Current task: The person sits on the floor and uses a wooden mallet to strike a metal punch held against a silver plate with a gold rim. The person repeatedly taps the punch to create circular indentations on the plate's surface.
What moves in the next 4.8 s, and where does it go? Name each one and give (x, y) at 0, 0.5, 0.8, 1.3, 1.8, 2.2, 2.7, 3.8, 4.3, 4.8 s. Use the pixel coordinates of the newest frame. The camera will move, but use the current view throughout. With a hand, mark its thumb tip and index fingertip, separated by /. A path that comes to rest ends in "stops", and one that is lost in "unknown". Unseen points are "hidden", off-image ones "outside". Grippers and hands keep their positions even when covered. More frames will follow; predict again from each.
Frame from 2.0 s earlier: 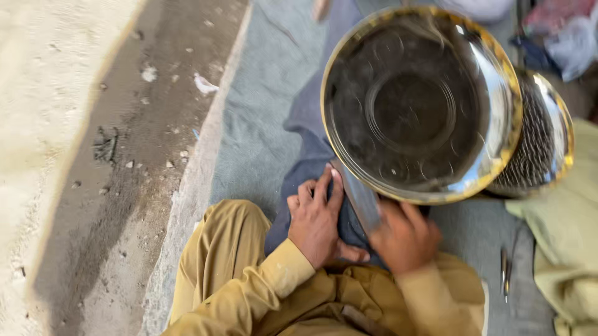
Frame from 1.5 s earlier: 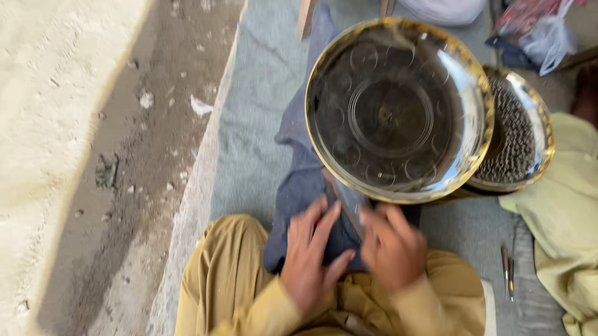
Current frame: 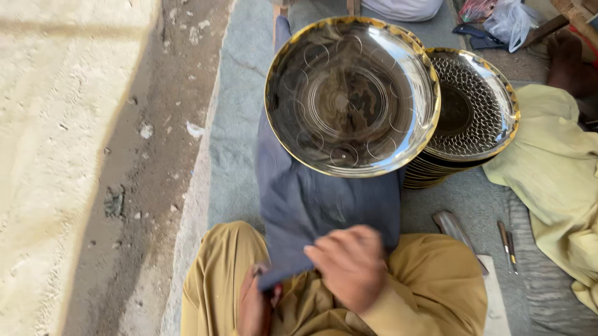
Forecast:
silver plate with gold rim and engraved circles: (352, 96) (352, 96) (352, 96) (350, 116) (335, 174) (328, 169) (329, 140) stops
dark blue cloth: (322, 201) (316, 227) (348, 235) (310, 253) stops
wooden mallet stick: (361, 311) (361, 311) (361, 311) (361, 311) (361, 311) (361, 311) (361, 311) (417, 239) (415, 211) (420, 162)
small metal punch: hidden hidden hidden hidden (245, 222) (201, 257) (288, 194) (357, 208) (356, 192) (313, 184)
left hand: (269, 269)/(273, 265) (252, 276)/(254, 263) (275, 296)/(277, 277) (225, 256)/(218, 243) (260, 207)/(247, 187) (217, 250)/(205, 238) (297, 225)/(294, 191) (335, 208)/(363, 202) (322, 198)/(355, 184) (319, 190)/(314, 178)
right hand: (310, 253)/(307, 242) (389, 253)/(403, 246) (421, 247)/(426, 244) (430, 156)/(423, 154) (409, 188)/(409, 185) (396, 192)/(401, 190) (392, 268)/(410, 272) (390, 268)/(408, 263) (405, 256)/(419, 237) (424, 199)/(419, 169)

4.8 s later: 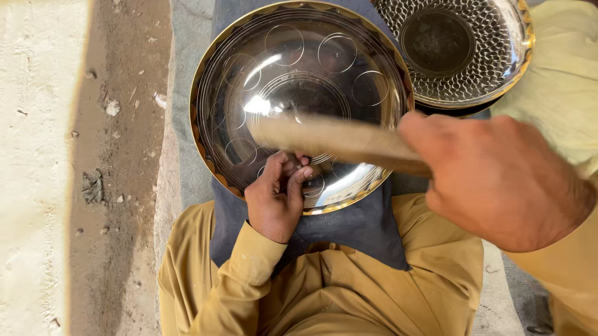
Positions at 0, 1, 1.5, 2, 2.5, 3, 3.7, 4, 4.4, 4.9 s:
wooden mallet stick: (383, 149) (358, 132) (383, 151) (412, 186) (411, 194) (401, 143) (388, 164) (362, 150) (363, 136) (398, 127)
small metal punch: (297, 163) (279, 165) (293, 168) (334, 166) (336, 173) (313, 165) (320, 168) (288, 171) (273, 175) (276, 173)
left hand: (306, 170)/(297, 156) (302, 171)/(288, 161) (308, 172)/(300, 163) (327, 180)/(334, 157) (317, 187)/(344, 161) (311, 185)/(314, 156) (314, 184)/(317, 159) (303, 180)/(291, 170) (299, 178)/(280, 173) (302, 177)/(285, 170)
right hand: (429, 169)/(420, 131) (391, 127)/(391, 105) (427, 164)/(416, 134) (423, 219)/(433, 193) (413, 228)/(429, 205) (421, 189)/(427, 159) (411, 203)/(413, 175) (386, 153)/(375, 132) (363, 143)/(358, 124) (374, 128)/(376, 111)

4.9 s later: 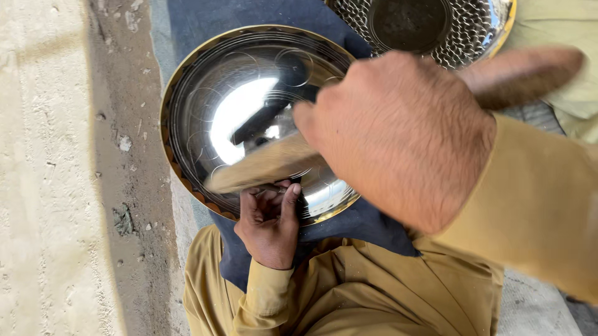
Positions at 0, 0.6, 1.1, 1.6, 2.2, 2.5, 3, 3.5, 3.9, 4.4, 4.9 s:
wooden mallet stick: (374, 126) (396, 179) (404, 205) (399, 216) (369, 159) (311, 145) (333, 134) (370, 131) (403, 144) (428, 202) (426, 228)
small metal punch: (266, 189) (316, 181) (339, 182) (342, 195) (278, 173) (251, 190) (272, 167) (285, 173) (305, 166) (339, 186) (352, 203)
left hand: (294, 188)/(275, 184) (317, 195)/(318, 171) (319, 201)/(343, 181) (303, 196)/(343, 186) (290, 188)/(281, 168) (281, 189)/(265, 187) (295, 182)/(281, 166) (308, 182)/(291, 171) (317, 184)/(309, 160) (329, 205)/(343, 179) (329, 218)/(360, 202)
right hand: (342, 135)/(343, 115) (432, 214)/(425, 177) (395, 241)/(415, 232) (401, 242)/(416, 223) (414, 188)/(405, 156) (309, 153)/(298, 120) (374, 149)/(373, 110) (430, 149)/(414, 113) (456, 175)/(439, 141) (430, 240)/(447, 218) (400, 246)/(422, 244)

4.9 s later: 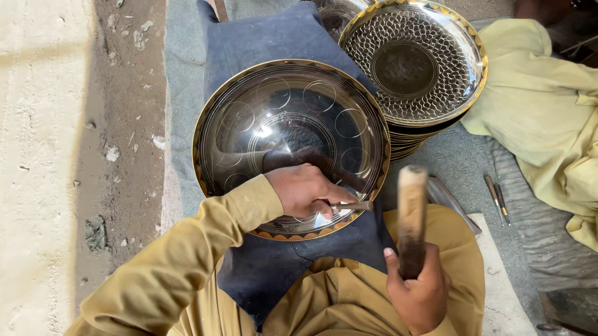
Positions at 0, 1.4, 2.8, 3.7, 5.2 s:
silver plate with gold rim and engraved circles: (292, 149) (292, 149) (292, 173) (299, 122) (299, 122)
wooden mallet stick: (411, 233) (394, 161) (401, 168) (373, 158) (429, 223)
small metal punch: (351, 205) (281, 178) (310, 208) (295, 168) (349, 185)
left hand: (329, 218)/(359, 205) (297, 193)/(280, 177) (308, 230)/(315, 191) (302, 180)/(296, 164) (326, 191)/(354, 179)
right hand: (388, 250)/(407, 248) (391, 167)/(387, 147) (379, 203)/(397, 182) (400, 179)/(394, 148) (390, 237)/(408, 225)

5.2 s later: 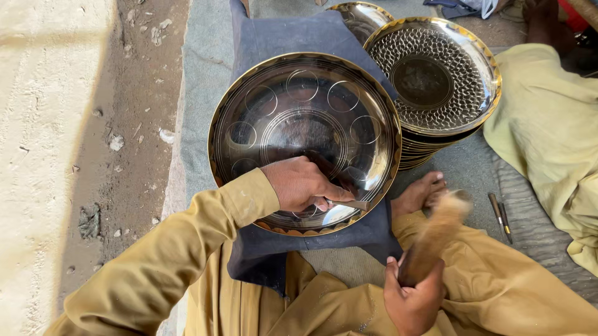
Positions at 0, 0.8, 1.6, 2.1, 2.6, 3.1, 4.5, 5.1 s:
wooden mallet stick: (428, 247) (379, 183) (352, 132) (413, 177) (395, 194) (397, 218) (386, 156) (401, 156)
small metal punch: (349, 203) (291, 179) (275, 178) (298, 173) (316, 180) (323, 188) (276, 181) (280, 183)
left hand: (325, 207)/(354, 197) (296, 187)/(293, 171) (298, 184)/(280, 178) (306, 185)/(300, 169) (311, 196)/(317, 172) (312, 205)/(331, 176) (296, 193)/(280, 187) (297, 194)/(285, 182)
right hand: (387, 259)/(406, 248) (396, 194)/(388, 158) (381, 146)/(374, 121) (415, 188)/(407, 154) (410, 234)/(411, 199) (394, 250)/(410, 227) (384, 166)/(374, 141) (382, 151)/(374, 133)

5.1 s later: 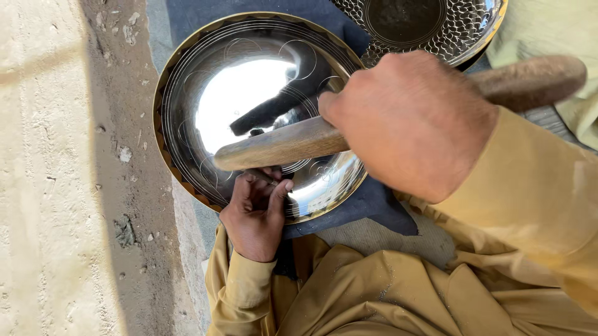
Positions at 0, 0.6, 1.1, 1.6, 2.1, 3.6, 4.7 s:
wooden mallet stick: (383, 119) (394, 157) (391, 208) (411, 195) (395, 217) (351, 122) (413, 173)
small metal punch: (264, 176) (291, 168) (336, 187) (322, 176) (336, 186) (266, 165) (309, 165)
left hand: (287, 183)/(270, 175) (299, 185)/(294, 157) (310, 197)/(336, 180) (310, 195)/(336, 166) (292, 186)/(336, 176) (286, 180)/(270, 159) (309, 185)/(304, 149)
right hand: (358, 120)/(345, 100) (433, 189)/(421, 147) (386, 234)/(405, 220) (393, 228)/(418, 214) (390, 237)/(404, 218) (387, 143)/(371, 105) (444, 202)/(441, 148)

